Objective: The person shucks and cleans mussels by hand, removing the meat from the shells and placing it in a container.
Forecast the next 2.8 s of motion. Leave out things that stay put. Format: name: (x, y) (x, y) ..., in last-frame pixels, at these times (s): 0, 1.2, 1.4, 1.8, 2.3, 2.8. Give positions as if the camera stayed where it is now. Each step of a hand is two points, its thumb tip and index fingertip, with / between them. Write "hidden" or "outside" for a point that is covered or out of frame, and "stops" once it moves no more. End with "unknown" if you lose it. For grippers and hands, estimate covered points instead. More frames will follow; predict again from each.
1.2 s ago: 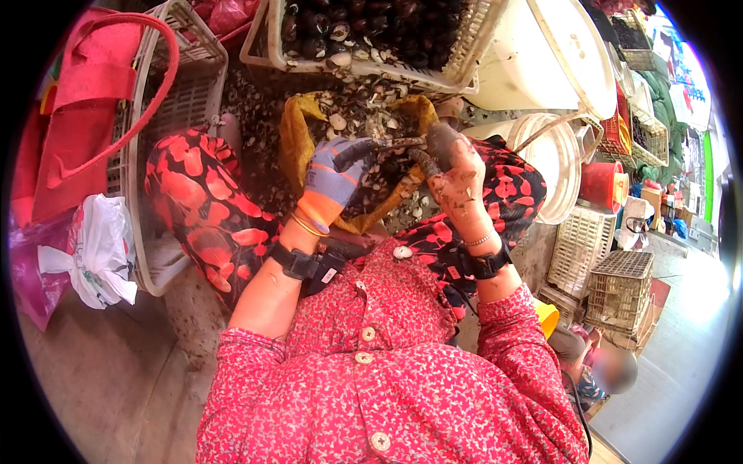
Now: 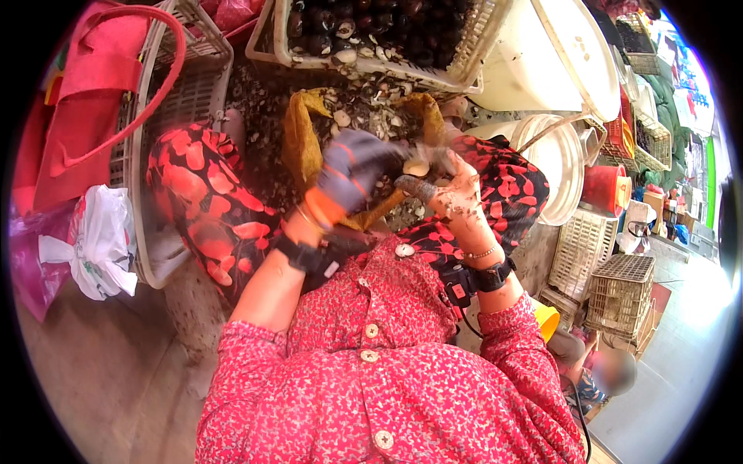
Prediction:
small metal knife: (412, 151) (393, 139) (391, 139) (408, 157) (407, 158) (401, 147)
right hand: (400, 181)/(414, 159) (433, 157)/(424, 146) (429, 156)/(418, 146) (431, 153)/(425, 145) (432, 155)/(424, 147) (427, 165)/(418, 143)

